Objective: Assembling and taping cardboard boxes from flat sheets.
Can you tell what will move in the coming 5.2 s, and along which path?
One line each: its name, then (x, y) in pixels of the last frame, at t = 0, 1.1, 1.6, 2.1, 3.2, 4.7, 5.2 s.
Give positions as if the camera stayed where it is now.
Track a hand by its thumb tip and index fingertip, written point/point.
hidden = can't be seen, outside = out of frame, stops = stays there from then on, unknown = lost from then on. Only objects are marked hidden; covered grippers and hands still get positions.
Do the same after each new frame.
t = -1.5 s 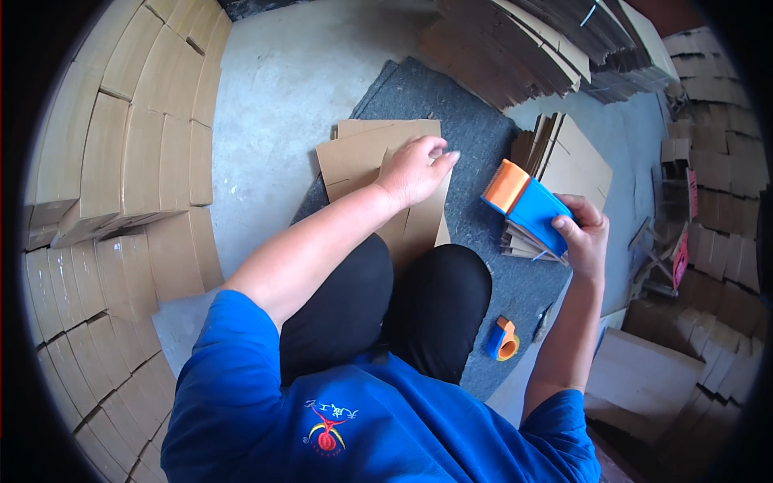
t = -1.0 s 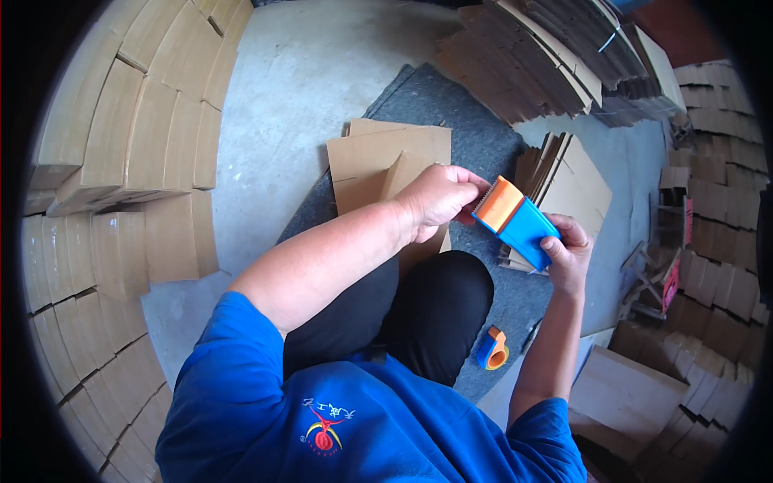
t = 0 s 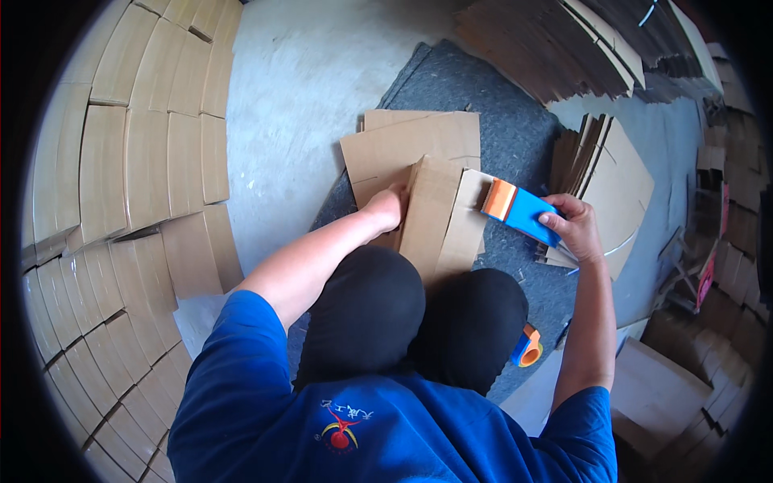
blue and orange tape dispenser: (523, 211) (566, 232) (496, 207) hidden (548, 329) (472, 295) (534, 308)
brown cardboard box: (440, 217) (446, 224) (441, 222) (423, 221) (440, 322) (436, 229) (429, 227)
left hand: (404, 188)/(400, 178) (495, 184)/(493, 191) (489, 182)/(489, 188) (393, 138)/(403, 148) (483, 288)/(506, 278) (446, 311)/(433, 253) (443, 306)/(429, 251)
right hand: (539, 215)/(542, 204) (580, 233)/(581, 225) (504, 207)/(514, 202) (470, 208)/(470, 197) (582, 341)/(586, 317) (488, 297)/(491, 279) (542, 307)/(544, 296)

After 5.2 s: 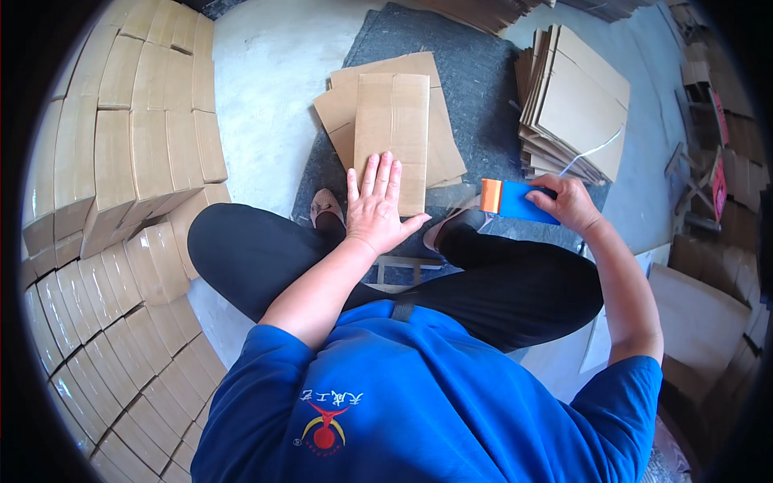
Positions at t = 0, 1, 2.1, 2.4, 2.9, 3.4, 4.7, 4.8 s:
blue and orange tape dispenser: (519, 200) (453, 232) (521, 147) (493, 156) (475, 164) (422, 135) (530, 160) (529, 160)
brown cardboard box: (391, 139) (401, 141) (386, 144) (386, 144) (386, 144) (386, 144) (422, 141) (423, 141)
left hand: (424, 216)/(395, 159) (410, 138)/(396, 112) (409, 115)/(431, 129) (406, 113)/(451, 130) (359, 137)/(363, 134) (337, 117)/(335, 122) (353, 116)/(352, 121) (353, 116)/(351, 122)
right hand: (526, 196)/(527, 188) (415, 242)/(415, 241) (551, 149)/(549, 130) (521, 164)/(520, 140) (486, 158)/(490, 147) (432, 124)/(443, 115) (543, 157)/(545, 148) (540, 157)/(543, 147)

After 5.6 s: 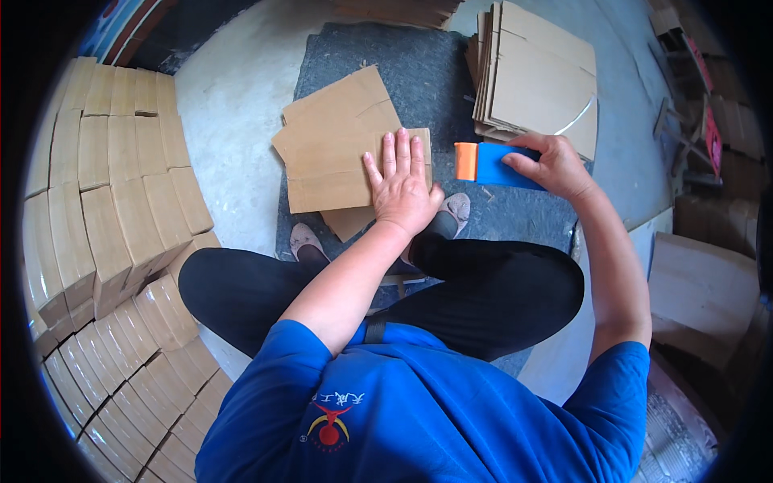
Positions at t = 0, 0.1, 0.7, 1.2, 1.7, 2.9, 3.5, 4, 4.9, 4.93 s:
blue and orange tape dispenser: (496, 164) (522, 164) (450, 163) (481, 182) (490, 187) (354, 159) (221, 255) (311, 116) (470, 106) (464, 106)
brown cardboard box: (358, 170) (360, 168) (363, 167) (364, 168) (358, 171) (212, 134) (211, 302) (197, 310) (185, 281) (180, 289)
left hand: (437, 185)/(414, 138) (435, 183)/(413, 137) (435, 187)/(420, 140) (433, 196)/(421, 142) (424, 190)/(420, 149) (177, 155)/(177, 149) (227, 358)/(228, 335) (220, 370)/(219, 349) (196, 316)/(198, 327) (190, 312)/(190, 320)
right hand: (510, 160)/(513, 147) (534, 158)/(536, 147) (461, 160)/(468, 157) (437, 175)/(440, 174) (448, 184)/(451, 181) (318, 128)/(336, 88) (206, 250)/(173, 222) (284, 95)/(275, 57) (474, 80)/(480, 59) (471, 81)/(479, 60)

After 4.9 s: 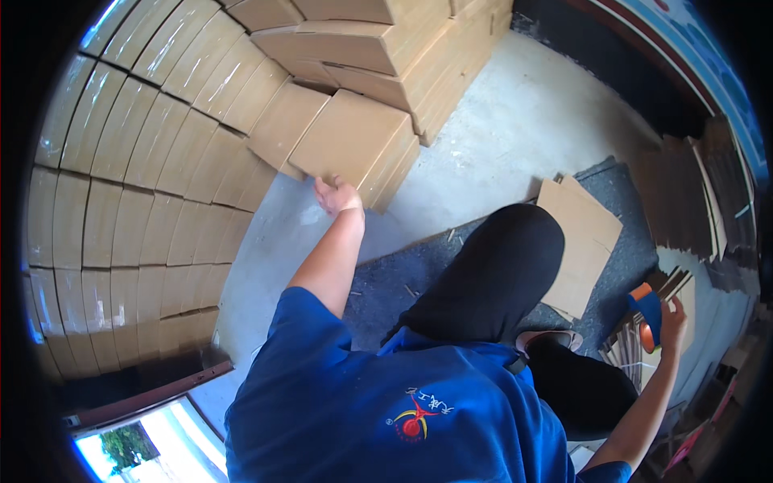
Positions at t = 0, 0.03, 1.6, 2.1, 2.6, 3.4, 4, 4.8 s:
blue and orange tape dispenser: (646, 310) (645, 308) (611, 321) (582, 314) (585, 308) (595, 287) (598, 284) (620, 292)
brown cardboard box: (351, 142) (345, 142) (368, 153) stops
brown cardboard box blank: (577, 245) (577, 245) (591, 261) (593, 274) (592, 270) (591, 249) (595, 250) (587, 257)
left hand: (331, 176)/(313, 182) (339, 169)/(321, 171) (581, 274)/(579, 258) (586, 294)/(577, 276) (572, 263)/(572, 251) (570, 254)/(571, 245) (599, 243)/(614, 231) (591, 284)/(596, 227)
right hand: (663, 304)/(670, 297) (663, 304)/(670, 297) (620, 321)/(619, 324) (588, 278)/(587, 293) (599, 282)/(596, 286) (621, 262)/(611, 274) (623, 260)/(611, 273) (602, 239)/(622, 242)

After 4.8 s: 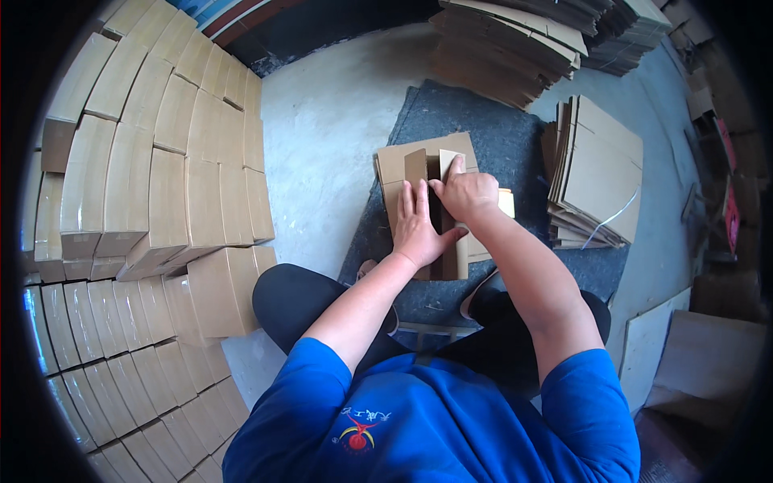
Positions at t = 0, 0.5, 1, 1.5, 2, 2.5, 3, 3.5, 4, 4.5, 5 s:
blue and orange tape dispenser: (505, 203) (517, 240) (519, 273) (514, 268) (512, 262) (525, 216) (523, 188) (493, 182) (482, 190) (494, 177) (488, 181)
brown cardboard box blank: (432, 214) (435, 212) (436, 216) (435, 217) (435, 210) (438, 207) (425, 197) (425, 197) (425, 197) (425, 197) (435, 207)
left hand: (461, 230)/(417, 180) (452, 218)/(430, 187) (443, 166)/(425, 145) (448, 175)/(436, 151) (445, 230)/(436, 201) (428, 223)/(434, 214) (463, 162)/(478, 185) (432, 141)/(472, 165) (440, 173)/(450, 176) (397, 173)/(402, 179) (410, 192)/(408, 198)
right hand: (435, 182)/(464, 158) (459, 247)/(462, 210) (462, 287)/(461, 237) (455, 286)/(454, 239) (458, 284)/(455, 242) (531, 197)/(544, 168) (548, 173)/(546, 178) (513, 174)/(525, 171) (502, 173)/(510, 176) (505, 163)/(514, 163) (499, 168)/(508, 169)

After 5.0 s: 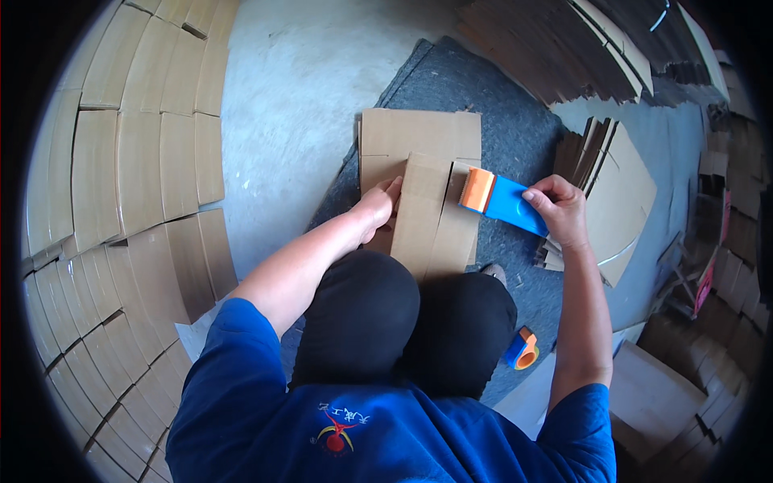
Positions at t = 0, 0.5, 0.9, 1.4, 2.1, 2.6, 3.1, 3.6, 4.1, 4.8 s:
blue and orange tape dispenser: (504, 202) (503, 204) (525, 208) (509, 203) (543, 217) (576, 232) (571, 338) (479, 302) (485, 285) (480, 286)
brown cardboard box blank: (431, 214) (439, 218) (438, 219) (438, 219) (424, 219) (434, 241) stops
left hand: (401, 179)/(395, 179) (506, 162)/(497, 178) (489, 174)/(483, 181) (485, 175)/(482, 181) (400, 142)/(411, 159) (499, 154)/(503, 176) (485, 442)/(551, 356) (431, 270)/(437, 269) (380, 248)/(378, 256) (441, 303)/(437, 254)
right hand: (523, 193)/(531, 195) (518, 201)/(527, 198) (537, 211)/(547, 201) (519, 206)/(534, 198) (473, 199)/(472, 184) (606, 246)/(605, 229) (593, 364)/(609, 326) (502, 311)/(509, 290) (501, 289)/(505, 276) (493, 289)/(500, 272)

